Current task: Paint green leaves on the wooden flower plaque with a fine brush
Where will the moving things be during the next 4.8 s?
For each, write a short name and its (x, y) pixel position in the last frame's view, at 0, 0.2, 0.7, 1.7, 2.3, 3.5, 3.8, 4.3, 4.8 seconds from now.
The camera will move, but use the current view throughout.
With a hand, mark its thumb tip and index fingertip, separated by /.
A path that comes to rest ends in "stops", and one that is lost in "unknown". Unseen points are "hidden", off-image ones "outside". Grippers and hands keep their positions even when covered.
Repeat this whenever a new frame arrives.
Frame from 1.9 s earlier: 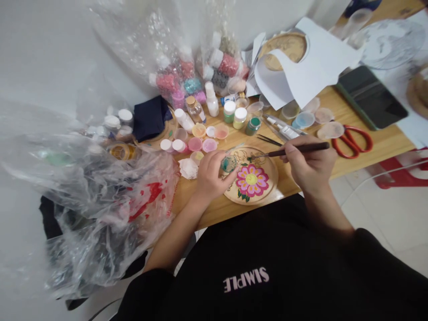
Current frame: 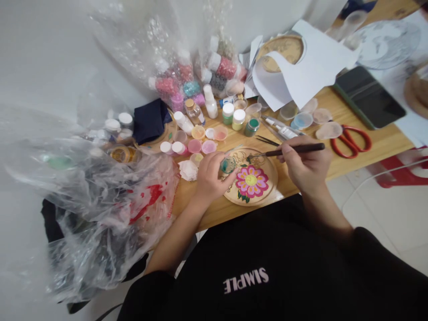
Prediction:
dark-handled fine painting tool: (287, 152) (287, 151) (316, 147) (325, 158) (311, 144) (282, 150) (266, 147) (261, 144) (267, 143)
small clear cup of green paint: (227, 166) (227, 166) (204, 157) (168, 183) (193, 183) (235, 179) (232, 175) (227, 170) (228, 168)
left hand: (236, 167)/(230, 154) (236, 168)/(230, 154) (216, 157)/(205, 146) (191, 176)/(169, 170) (214, 185)/(196, 170) (250, 191)/(240, 166) (246, 185)/(235, 165) (239, 179)/(228, 162) (238, 177)/(228, 163)
right hand: (283, 145)/(277, 152) (285, 145)/(278, 152) (319, 135)/(314, 145) (347, 145)/(337, 151) (325, 126)/(320, 135) (282, 141)/(277, 149) (267, 138)/(264, 144) (264, 135)/(260, 141) (272, 133)/(266, 140)

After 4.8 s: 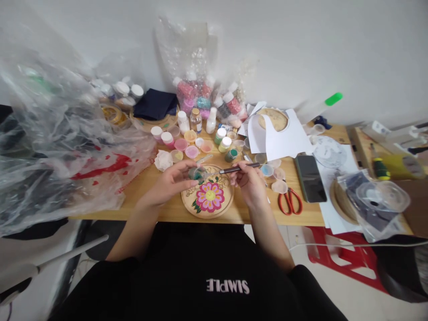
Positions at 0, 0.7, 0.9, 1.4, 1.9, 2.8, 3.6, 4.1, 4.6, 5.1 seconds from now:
dark-handled fine painting tool: (233, 169) (233, 172) (233, 173) (235, 174) (254, 184) (249, 185) (245, 182) (242, 181) (243, 181) (247, 181)
small clear cup of green paint: (196, 173) (200, 178) (200, 179) (199, 178) (192, 173) (188, 169) stops
left hand: (200, 184)/(199, 169) (204, 186)/(204, 172) (204, 187)/(206, 174) (202, 188)/(203, 174) (192, 180)/(192, 165) (187, 175)/(188, 163) (190, 174)/(190, 161) stops
right hand: (239, 164)/(234, 167) (241, 166)/(238, 169) (240, 166)/(237, 170) (243, 167)/(239, 172) (261, 179)/(258, 182) (250, 181)/(249, 183) (242, 176)/(240, 182) (239, 175)/(236, 181) (239, 175)/(237, 182) (244, 177)/(241, 180)

